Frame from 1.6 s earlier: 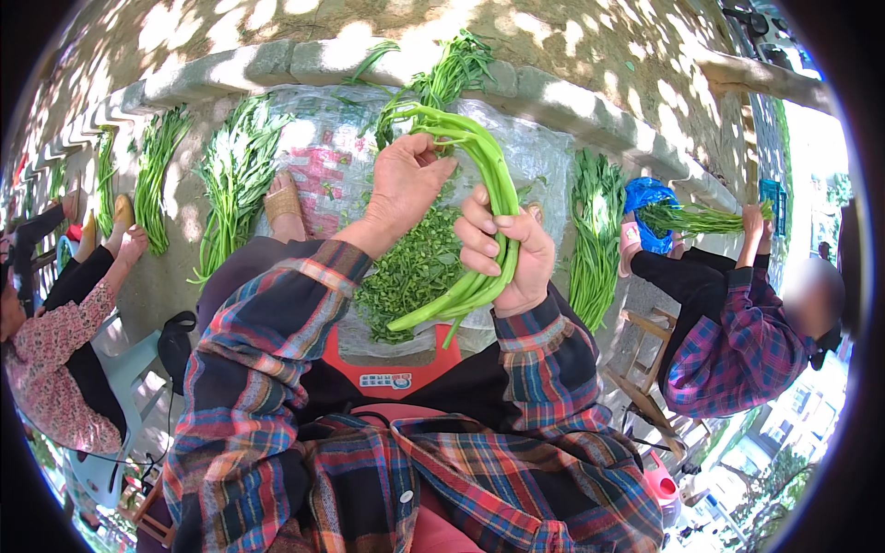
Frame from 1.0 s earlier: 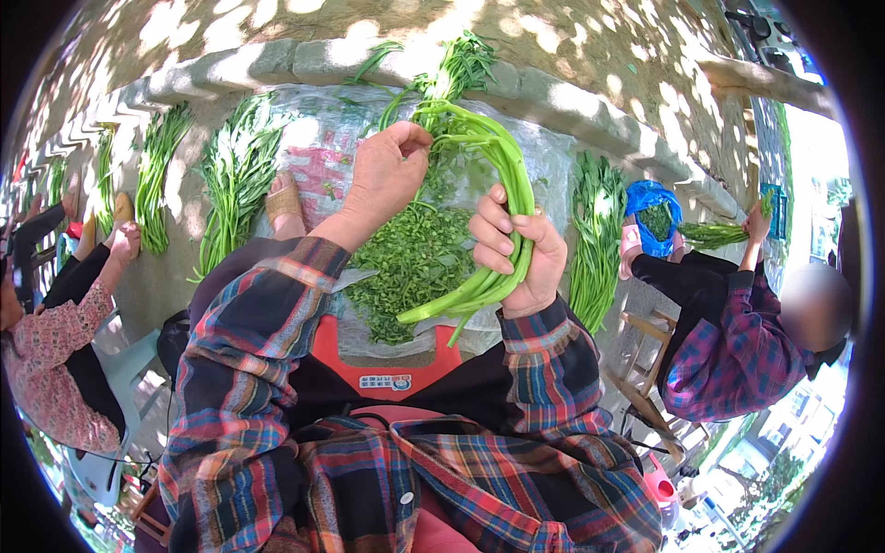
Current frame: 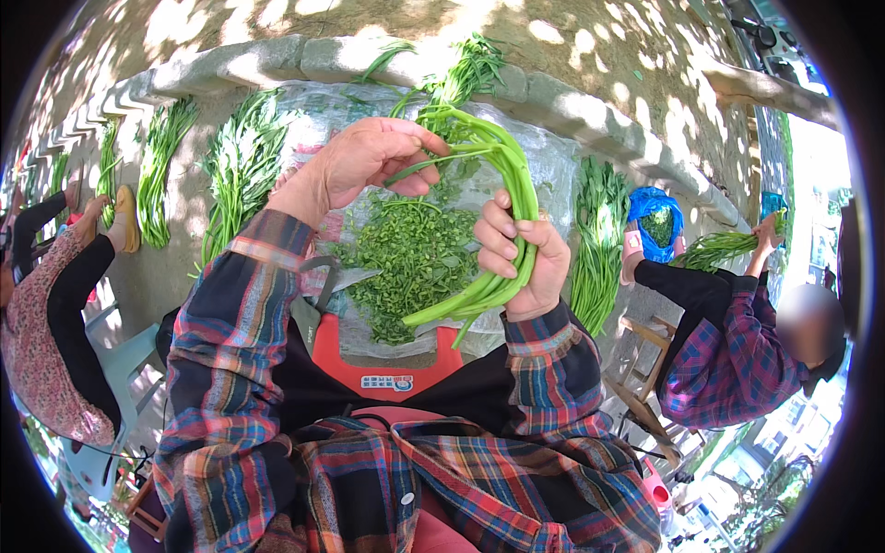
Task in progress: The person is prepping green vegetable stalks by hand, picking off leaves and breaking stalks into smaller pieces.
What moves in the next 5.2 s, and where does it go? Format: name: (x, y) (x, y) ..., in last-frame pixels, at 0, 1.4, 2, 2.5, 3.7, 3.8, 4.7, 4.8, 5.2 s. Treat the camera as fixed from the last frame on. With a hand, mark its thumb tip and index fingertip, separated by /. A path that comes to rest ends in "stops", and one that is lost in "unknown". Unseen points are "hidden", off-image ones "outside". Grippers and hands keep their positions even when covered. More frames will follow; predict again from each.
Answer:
left hand: (421, 144)/(443, 153) (406, 181)/(399, 178) (445, 192)/(454, 181) (419, 181)/(427, 179) (444, 181)/(448, 169) (446, 181)/(452, 175) (393, 120)/(405, 125) (419, 148)/(420, 141) (451, 173)/(443, 157)

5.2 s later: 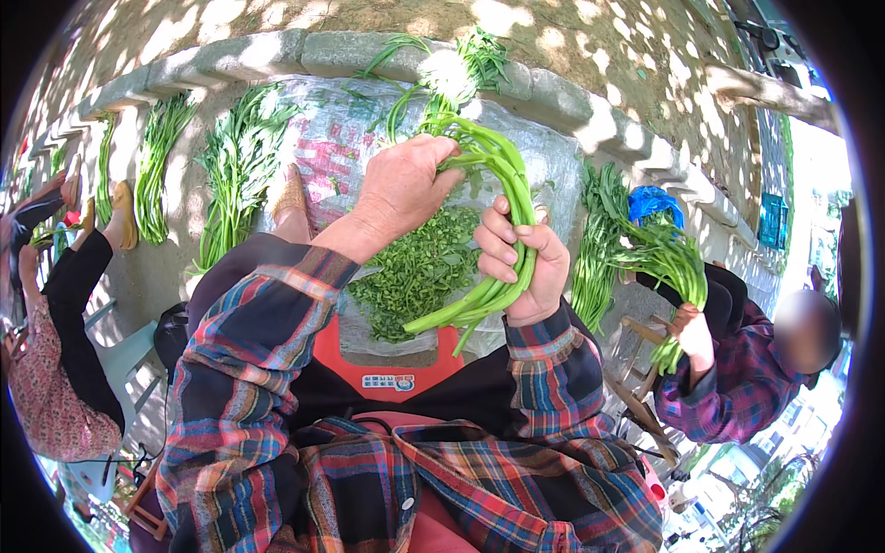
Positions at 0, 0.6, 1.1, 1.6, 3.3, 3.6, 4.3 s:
bunch of green leafy vegetable stalks: (521, 209) (523, 214) (526, 212) (525, 212) (520, 218) (517, 215) (499, 214)
left hand: (457, 174)/(449, 157) (429, 154)/(438, 154) (443, 186)/(434, 177) (456, 170)/(458, 170) (448, 145)/(445, 141) (462, 186)/(454, 171) (466, 170)/(463, 174)
right hand: (525, 230)/(509, 208) (526, 234)/(508, 212) (530, 232)/(512, 209) (529, 231)/(513, 209) (524, 239)/(506, 216) (523, 236)/(506, 214) (497, 240)/(485, 218)

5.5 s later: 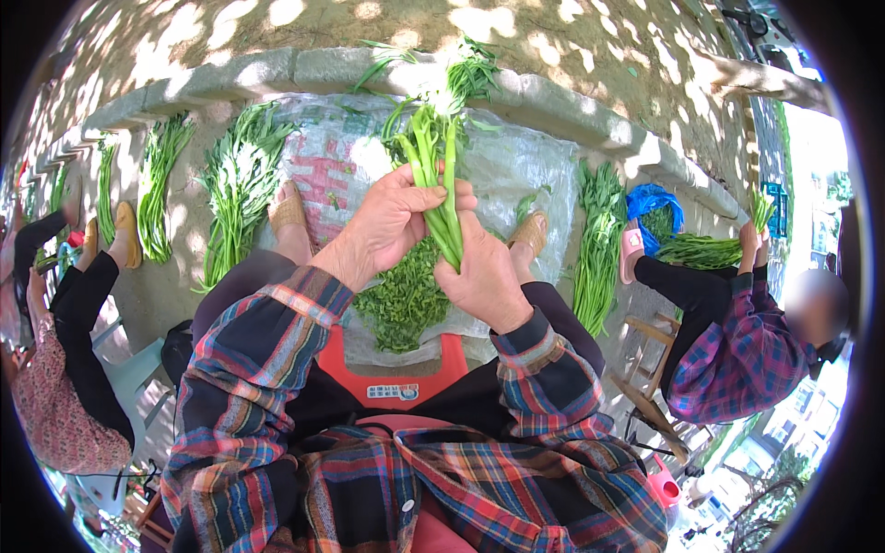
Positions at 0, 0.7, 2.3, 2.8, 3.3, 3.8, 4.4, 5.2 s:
bunch of green leafy vegetable stalks: (440, 207) (422, 162) (349, 130) (468, 156) (493, 157) (481, 199) (465, 210) (499, 209)
left hand: (444, 184)/(456, 167) (453, 181)/(453, 167) (344, 63)/(355, 72) (495, 164)/(479, 139) (519, 158)/(494, 162) (407, 92)/(403, 99) (417, 137)/(419, 136) (369, 103)/(377, 101)
right hand: (448, 260)/(452, 203) (430, 262)/(433, 215) (470, 222)/(478, 192) (458, 226)/(482, 176) (472, 214)/(472, 204) (469, 243)/(466, 227) (459, 267)/(451, 242) (480, 256)/(476, 234)

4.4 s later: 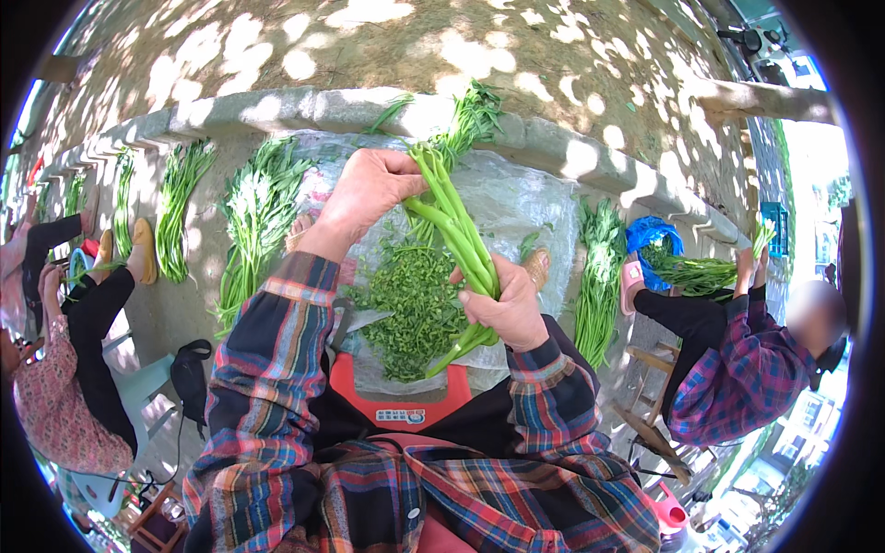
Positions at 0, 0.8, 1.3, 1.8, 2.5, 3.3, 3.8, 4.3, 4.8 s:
bunch of green leafy vegetable stalks: (467, 246) (496, 245) (508, 243) (529, 235) (544, 242) (555, 241) (565, 256) (585, 252) (589, 263)
left hand: (427, 182)/(428, 181) (386, 151)/(393, 150) (396, 174)/(400, 171) (472, 246)/(468, 223) (477, 237)/(479, 242) (454, 251)/(456, 259) (437, 312)/(439, 298) (444, 261)/(453, 249) (484, 305)/(494, 296)
right hand: (461, 296)/(455, 274) (480, 286)/(477, 267) (494, 281)/(490, 262) (522, 260)/(511, 243) (534, 262)/(526, 243) (540, 249)/(537, 234) (555, 240)/(555, 228) (593, 232)/(592, 226) (601, 238)/(600, 232)

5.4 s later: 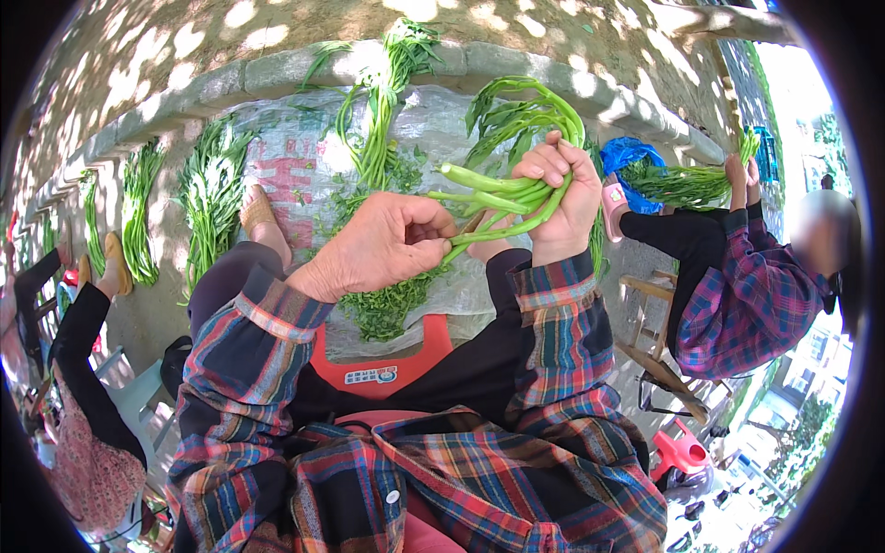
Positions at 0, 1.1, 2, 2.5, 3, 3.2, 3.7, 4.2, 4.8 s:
bunch of green leafy vegetable stalks: (556, 171) (548, 167) (578, 173) (576, 181) (586, 177) (586, 173) (576, 175) (569, 177) (586, 183)
left hand: (440, 249)/(444, 247) (422, 241)/(427, 237) (449, 239)/(451, 212) (445, 240)/(435, 238) (430, 235)/(433, 235) (428, 228)/(432, 217) (429, 214)/(440, 185) (415, 222)/(423, 214) (414, 223)/(421, 208)
right hand: (565, 145)/(560, 136) (559, 138)/(559, 144) (600, 155)/(598, 154) (590, 153)/(589, 153) (604, 154)/(604, 152) (599, 153)/(601, 150) (580, 149)/(580, 142) (570, 149)/(571, 142) (601, 157)/(599, 152)

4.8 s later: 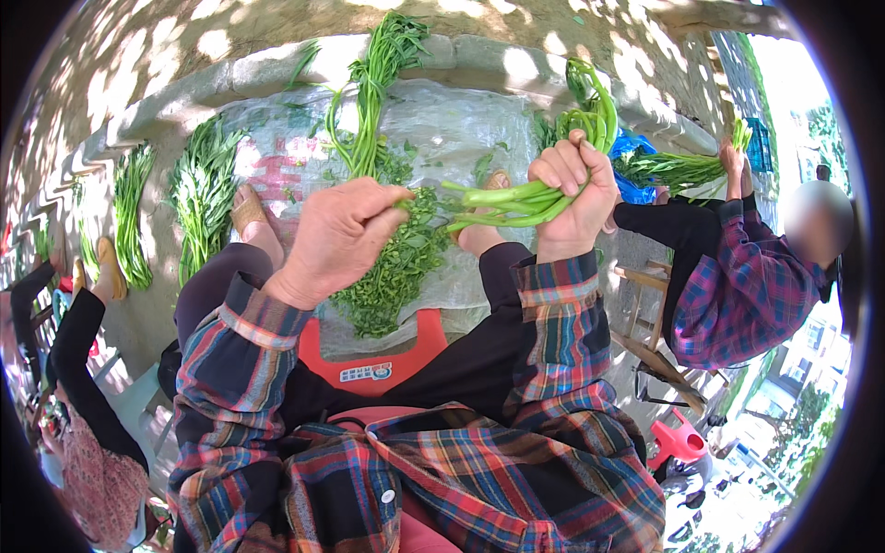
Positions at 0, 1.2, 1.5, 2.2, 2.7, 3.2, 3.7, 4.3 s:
bunch of green leafy vegetable stalks: (573, 171) (556, 161) (556, 163) (552, 163) (568, 169) (545, 163) (534, 167) (523, 167)
left hand: (397, 216)/(404, 201) (410, 212)/(420, 181) (408, 224)/(424, 200) (410, 225)/(414, 219) (399, 213)/(396, 212) (409, 221)/(416, 197) (434, 231)/(437, 222) (421, 247)/(422, 244)
right hand: (588, 145)/(585, 140) (572, 143)/(565, 132) (571, 143)/(565, 133) (564, 143)/(556, 132) (585, 149)/(578, 139) (557, 139)/(552, 134) (539, 141)/(537, 135) (524, 142)/(525, 138)

